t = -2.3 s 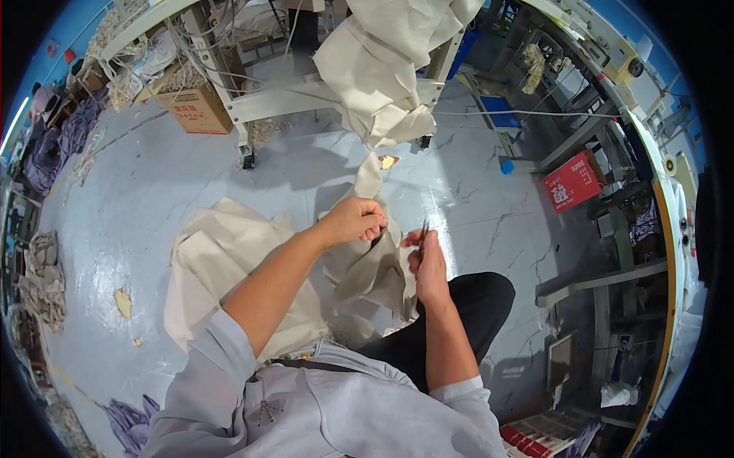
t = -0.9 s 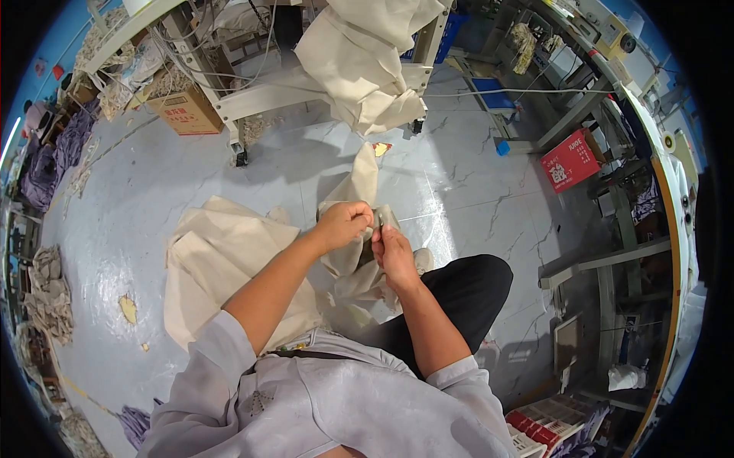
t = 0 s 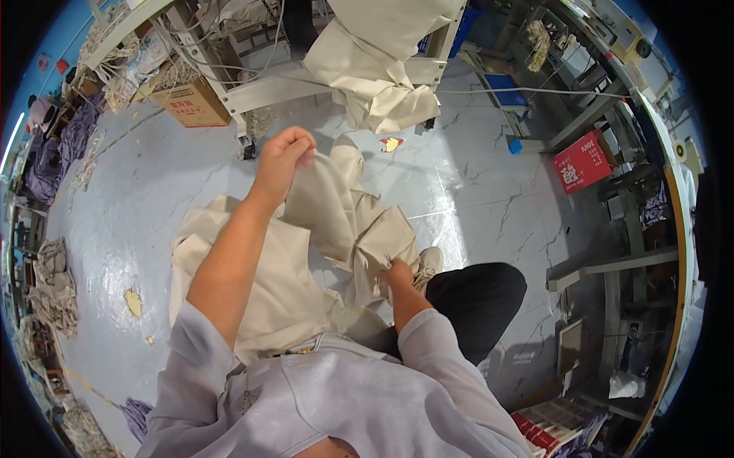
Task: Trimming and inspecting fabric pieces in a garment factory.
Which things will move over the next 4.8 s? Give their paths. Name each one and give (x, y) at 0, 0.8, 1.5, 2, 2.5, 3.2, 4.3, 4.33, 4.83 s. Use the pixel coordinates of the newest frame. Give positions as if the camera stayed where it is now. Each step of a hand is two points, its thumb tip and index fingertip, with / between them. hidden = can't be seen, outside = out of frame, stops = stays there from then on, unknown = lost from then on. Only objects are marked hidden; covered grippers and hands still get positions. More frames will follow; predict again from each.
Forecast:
black thread snips: hidden hidden (433, 192) (447, 174) (520, 72) (573, 54) outside (306, 42) (307, 343)
cream fabric piece: (382, 250) (377, 251) (390, 223) (439, 157) (357, 159) (392, 144) (223, 80) (211, 97) (240, 295)
cream fabric piece: (321, 206) (312, 191) (345, 205) hidden hidden (313, 273) stops
left hand: (305, 139)/(311, 144) (288, 138)/(292, 142) (331, 188)/(332, 183) (394, 277)/(350, 204) (258, 280)/(136, 268) (230, 124)/(244, 119) unknown
right hand: (380, 275)/(392, 265) (378, 274)/(384, 276) (426, 195)/(424, 197) (522, 83)/(524, 91) (464, 16)/(459, 31) (525, 42)/(515, 45) (254, 22)/outside (256, 89)/(239, 59) (303, 335)/(283, 334)

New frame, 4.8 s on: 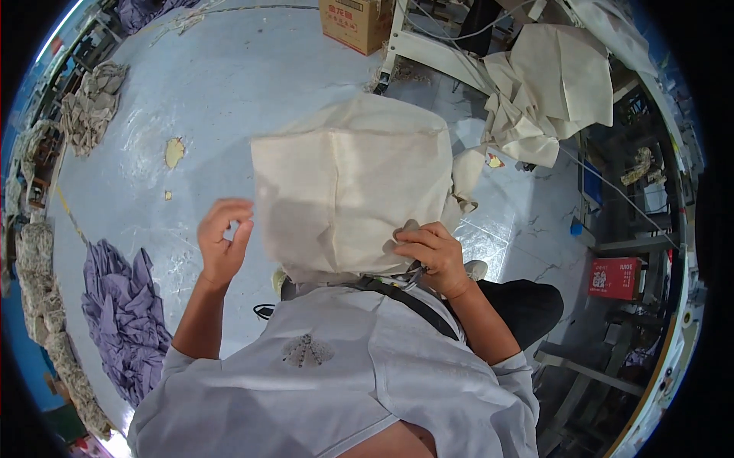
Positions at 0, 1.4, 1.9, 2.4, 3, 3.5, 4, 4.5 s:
black thread snips: (415, 268) (473, 201) (535, 221) (514, 238) (482, 237) stops
cream fabric piece: (347, 195) (350, 152) stops
cream fabric piece: (462, 192) (445, 196) (490, 228) (476, 261) (470, 255) stops
left hand: (256, 226)/(255, 220) (379, 218)/(380, 197) (498, 225)/(504, 183) (490, 231)/(488, 230) (476, 225)/(474, 228) (473, 231)/(472, 233) (471, 224)/(471, 226) (471, 233)/(470, 235)
right hand: (412, 260)/(402, 248) (462, 195)/(462, 196) (519, 211)/(519, 197) (513, 241)/(497, 241) (495, 237)/(470, 248) stops

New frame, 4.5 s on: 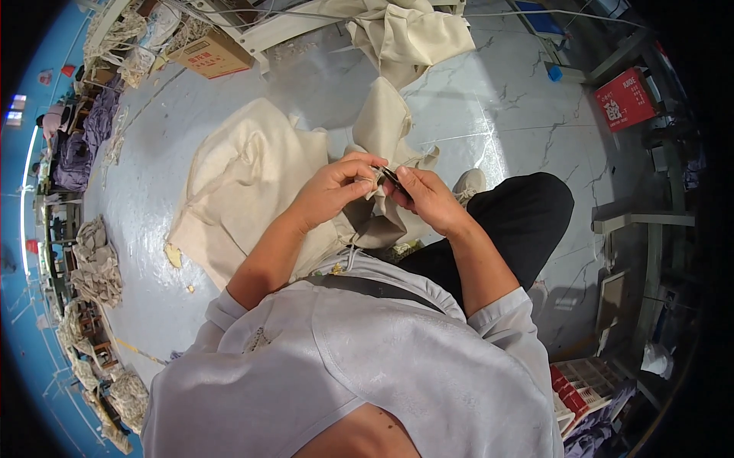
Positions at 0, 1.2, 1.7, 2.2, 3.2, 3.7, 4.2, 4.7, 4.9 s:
black thread snips: (393, 180) (395, 177) (385, 173) (385, 171) (452, 96) hidden hidden hidden hidden
cream fabric piece: (378, 212) (380, 200) (379, 205) (379, 204) (401, 152) (536, 92) (471, 59) (418, 94) (436, 127)
left hand: (370, 186)/(373, 187) (359, 173)/(363, 177) (362, 180)/(366, 182) (362, 183)/(367, 184) (384, 122)/(382, 92) (418, 94)/(394, 64) outside outside (368, 33)/outside
right hand: (399, 168)/(387, 195) (400, 170)/(394, 196) (392, 161)/(385, 191) (389, 163)/(387, 191) (420, 102)/(420, 98) unknown

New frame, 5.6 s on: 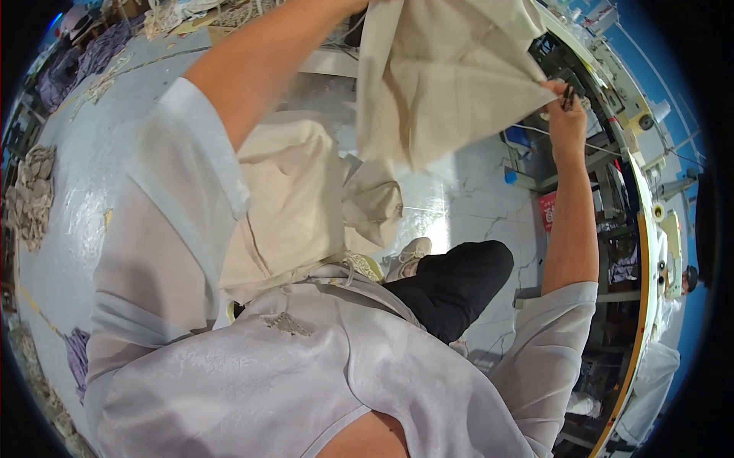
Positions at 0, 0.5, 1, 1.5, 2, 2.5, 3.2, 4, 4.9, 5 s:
black thread snips: (568, 97) (474, 10) outside (348, 253) (350, 251) (406, 206) (420, 177) (417, 242) (397, 171) (398, 170)
cream fabric piece: (447, 74) (321, 36) (331, 21) (250, 205) (267, 189) (279, 156) stops
cream fabric piece: (373, 206) (373, 206) (373, 206) (373, 206) (373, 206) (376, 190) (389, 175) (399, 192) (387, 191) (389, 191)
left hand: outside outside outside (213, 305)/(218, 295) (260, 252)/(256, 212) (299, 218)/(299, 183) (308, 217)/(309, 186) (406, 149)/(398, 156) (385, 162)/(388, 171) (384, 162)/(387, 170)
right hand: (543, 91)/(539, 83) (453, 24)/(444, 19) outside (348, 246)/(333, 244) (346, 251)/(336, 243) (392, 202)/(400, 197) (407, 175)/(407, 173) (400, 229)/(401, 221) (401, 157)/(387, 175) (403, 157)/(390, 177)

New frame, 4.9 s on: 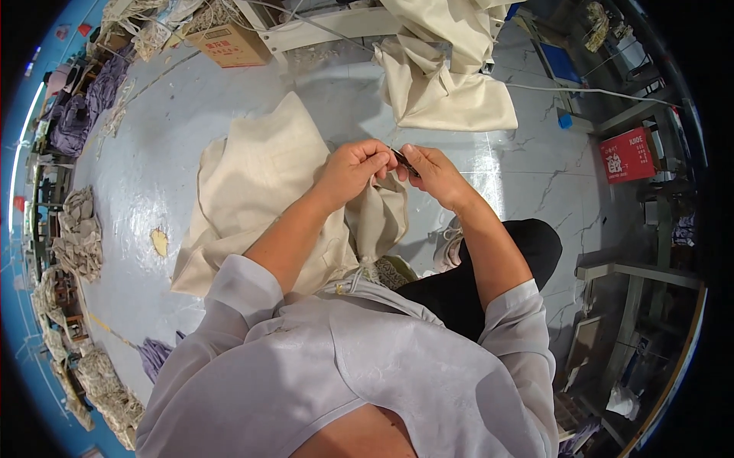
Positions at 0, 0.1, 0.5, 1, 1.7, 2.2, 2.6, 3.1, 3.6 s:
black thread snips: (405, 163) (407, 162) (402, 155) (409, 146) (418, 137) (415, 166) (482, 151) (555, 73) (560, 73)
cream fabric piece: (378, 212) (381, 212) (380, 206) (384, 190) (387, 196) (389, 187) (403, 171) (369, 59) (136, 133)
left hand: (386, 156)/(393, 165) (385, 155)/(392, 165) (385, 153)/(389, 163) (396, 145)/(398, 150) (395, 143)/(397, 150) (399, 119)/(404, 127) (374, 67)/(388, 76) unknown
right hand: (406, 145)/(395, 169) (409, 144)/(399, 171) (406, 141)/(400, 168) (413, 135)/(410, 160) (421, 124)/(416, 147) (397, 173)/(394, 163) (461, 140)/(469, 138) (514, 62)/(530, 70) (330, 58)/(355, 31)

